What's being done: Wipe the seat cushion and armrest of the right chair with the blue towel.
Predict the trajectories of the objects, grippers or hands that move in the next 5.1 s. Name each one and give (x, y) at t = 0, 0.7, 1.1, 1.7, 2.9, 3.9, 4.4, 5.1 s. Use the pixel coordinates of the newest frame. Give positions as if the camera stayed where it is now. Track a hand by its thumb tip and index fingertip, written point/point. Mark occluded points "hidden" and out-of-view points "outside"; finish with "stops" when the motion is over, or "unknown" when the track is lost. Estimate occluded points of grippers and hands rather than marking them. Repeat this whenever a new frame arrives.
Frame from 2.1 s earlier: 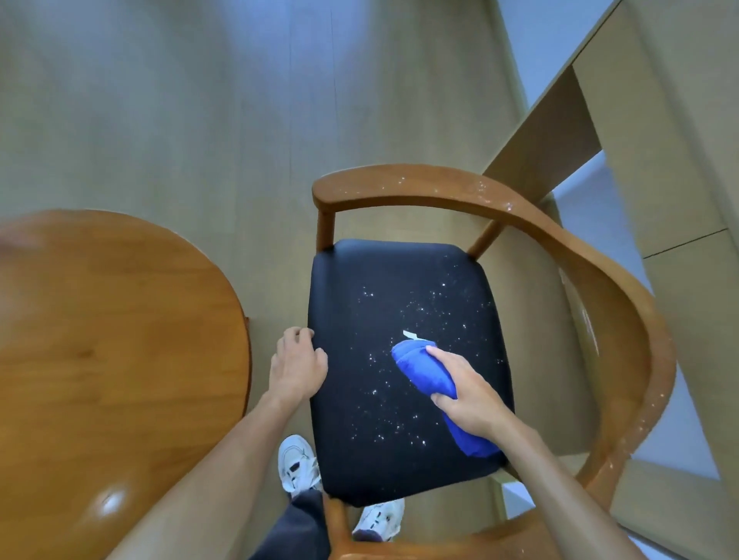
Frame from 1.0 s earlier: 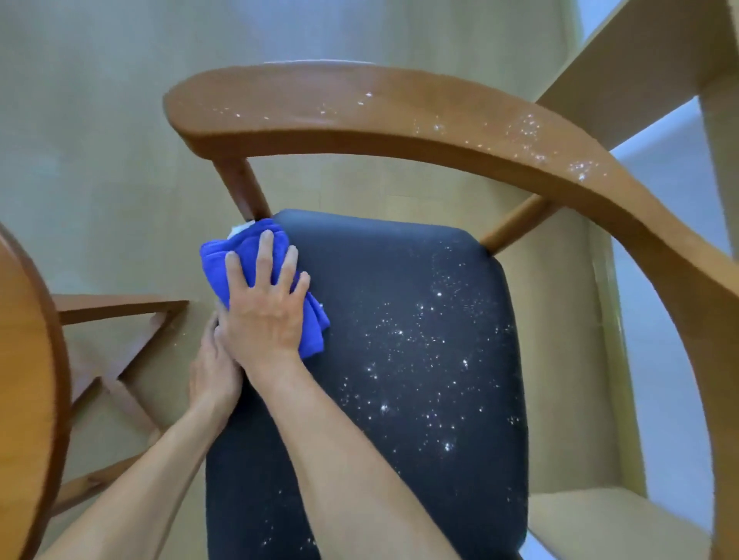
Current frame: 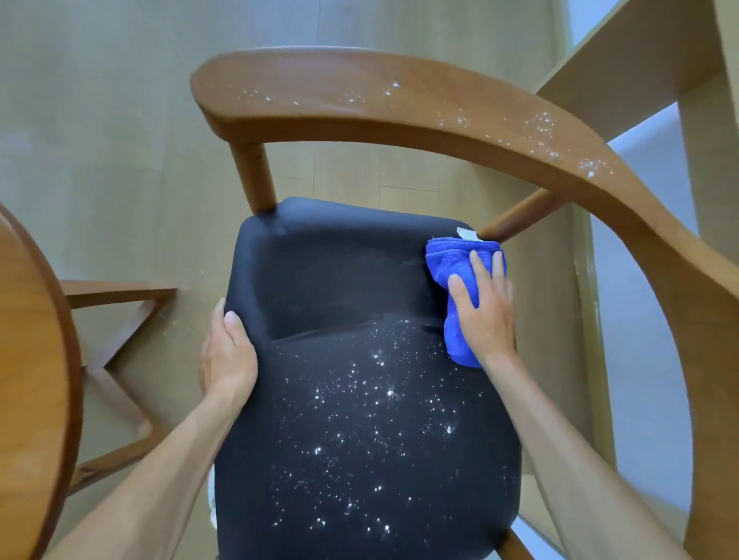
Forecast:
blue towel: (464, 294) (280, 319) (550, 350) (423, 319) (304, 478) (484, 413) (355, 478) (534, 491)
left hand: (223, 315)/(221, 298) (230, 312)/(246, 294) (226, 316)/(235, 293) (226, 316)/(237, 293) (226, 343)/(211, 319) (288, 383)/(284, 319) (289, 407)/(285, 325) (298, 434)/(294, 351)
right hand: (450, 279)/(475, 250) (269, 345)/(273, 300) (546, 348)/(546, 335) (398, 315)/(455, 298) (314, 499)/(315, 445) (497, 433)/(503, 390) (338, 499)/(375, 458) (544, 485)/(495, 489)

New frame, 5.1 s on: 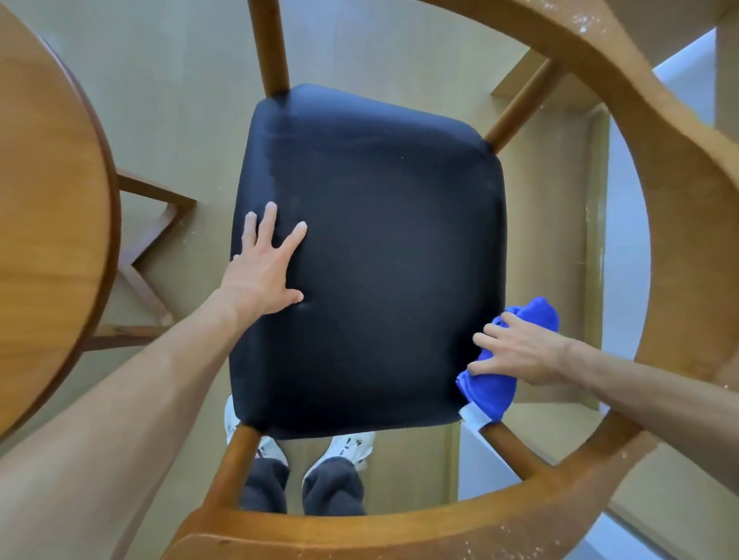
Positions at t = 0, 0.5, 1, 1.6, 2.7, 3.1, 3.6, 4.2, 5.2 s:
blue towel: (506, 361) (458, 330) (415, 295) (485, 216) (472, 182) (401, 275) (262, 336) (275, 368) (506, 245)
left hand: (300, 293)/(299, 221) (298, 292)/(297, 219) (300, 291)/(300, 219) (299, 289)/(300, 218) (301, 287)/(302, 216) (299, 288)/(285, 223) (182, 247)/(194, 238) (208, 214)/(200, 195) (294, 286)/(285, 242)
right hand: (516, 358)/(472, 360) (477, 331)/(444, 306) (416, 302)/(427, 275) (472, 217)/(508, 205) (461, 191)/(487, 170) (412, 299)/(397, 258) (283, 358)/(247, 329) (301, 383)/(259, 368) (501, 240)/(527, 227)

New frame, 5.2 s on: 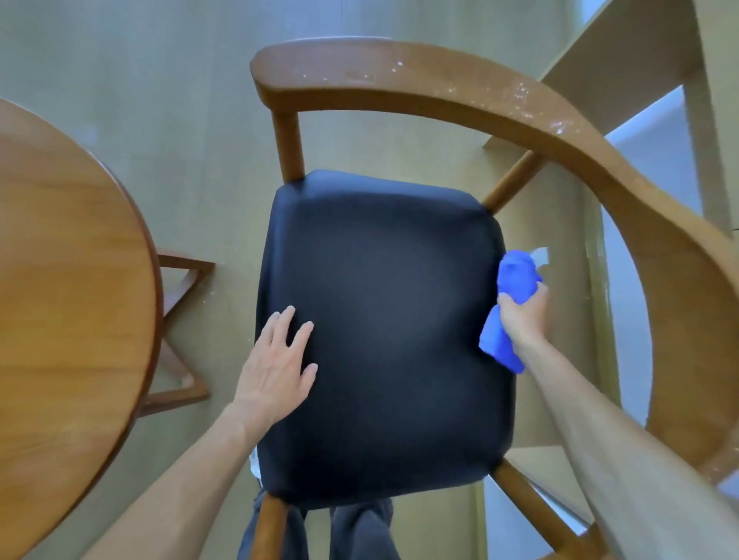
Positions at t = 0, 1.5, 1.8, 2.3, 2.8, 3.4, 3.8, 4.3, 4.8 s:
blue towel: (512, 303) (246, 259) (468, 250) (385, 377) outside outside outside outside outside
left hand: (317, 357)/(307, 315) (320, 341)/(305, 300) (343, 344)/(318, 276) (294, 345)/(281, 296) (393, 424)/(364, 356) outside/(491, 519) outside outside outside
right hand: (507, 299)/(530, 284) (262, 269)/(250, 240) (474, 262)/(482, 229) (382, 385)/(392, 337) outside/(654, 509) outside/(671, 532) outside outside/(546, 553) outside/(553, 556)

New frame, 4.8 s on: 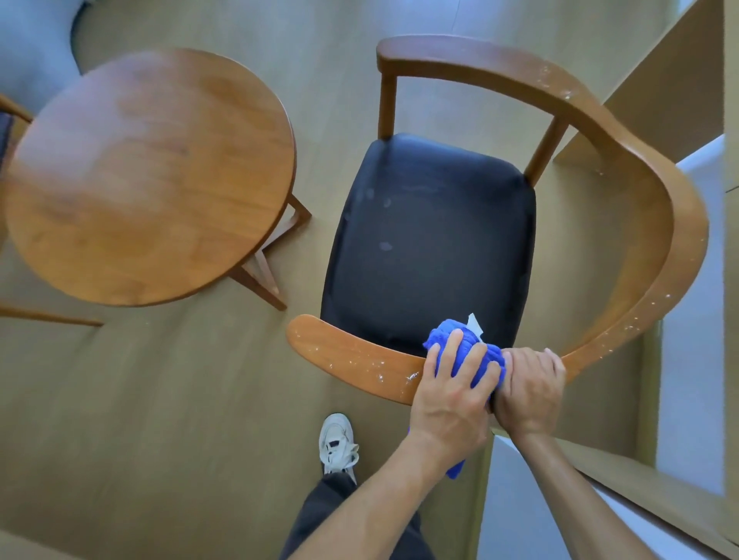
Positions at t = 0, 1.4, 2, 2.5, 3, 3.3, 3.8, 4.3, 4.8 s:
blue towel: (462, 369) (354, 336) (323, 336) (456, 370) (525, 368) (490, 378) (554, 341) (676, 209) (660, 258)
left hand: (478, 404)/(486, 374) (360, 336)/(368, 322) (328, 327)/(332, 314) (412, 321)/(418, 300) (350, 317)/(342, 298) (351, 318)/(342, 300) (409, 323)/(395, 306) (519, 352)/(490, 336) (514, 354)/(487, 334)
right hand: (514, 355)/(505, 364) (513, 352)/(503, 366) (509, 353)/(499, 365) (443, 355)/(465, 327) (526, 373)/(534, 348) (451, 369)/(464, 346) (546, 360)/(554, 333) (672, 206)/(684, 170) (635, 265)/(653, 236)

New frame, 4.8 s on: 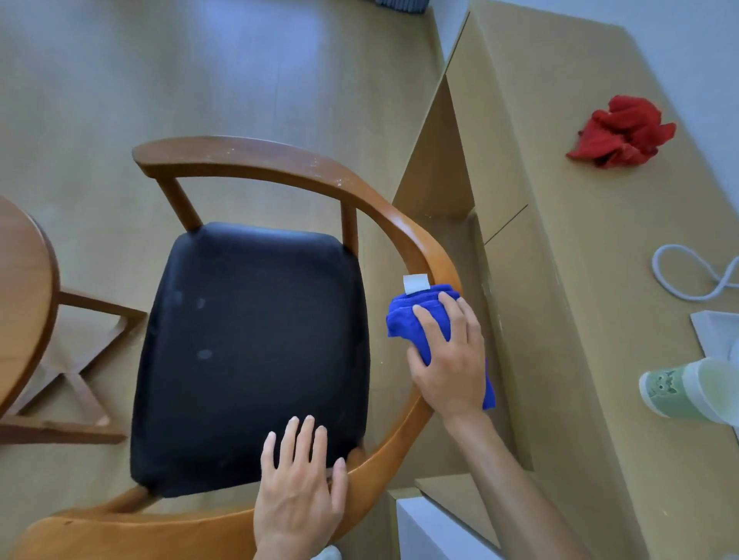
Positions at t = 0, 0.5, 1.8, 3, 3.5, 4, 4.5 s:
blue towel: (433, 329) (416, 248) (395, 214) (324, 168) (180, 152) (308, 163) (195, 149)
left hand: (334, 463)/(312, 442) (336, 464)/(321, 446) (427, 223)/(426, 203) (359, 170)/(353, 155) (197, 130)/(181, 114) (328, 167)/(329, 150) (217, 130)/(205, 119)
right hand: (416, 339)/(423, 310) (402, 244)/(418, 211) (416, 238)/(442, 234) (389, 243)/(423, 218) (392, 244)/(425, 222) stops

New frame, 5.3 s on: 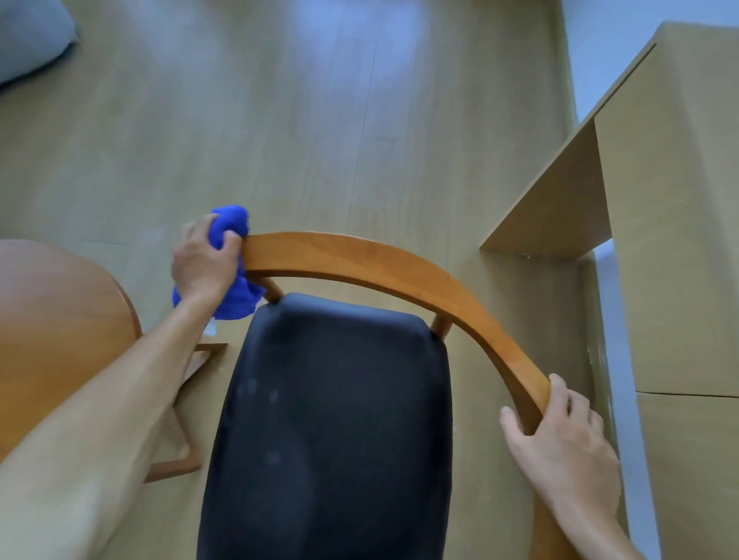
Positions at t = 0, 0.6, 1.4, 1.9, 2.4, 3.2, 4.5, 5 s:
blue towel: (224, 263) (510, 346) (496, 486) hidden hidden hidden hidden outside
left hand: (225, 233)/(211, 217) (553, 370)/(554, 354) (543, 480)/(565, 345) unknown
right hand: (498, 400)/(556, 371) (518, 412)/(558, 392) (541, 447)/(604, 279) unknown

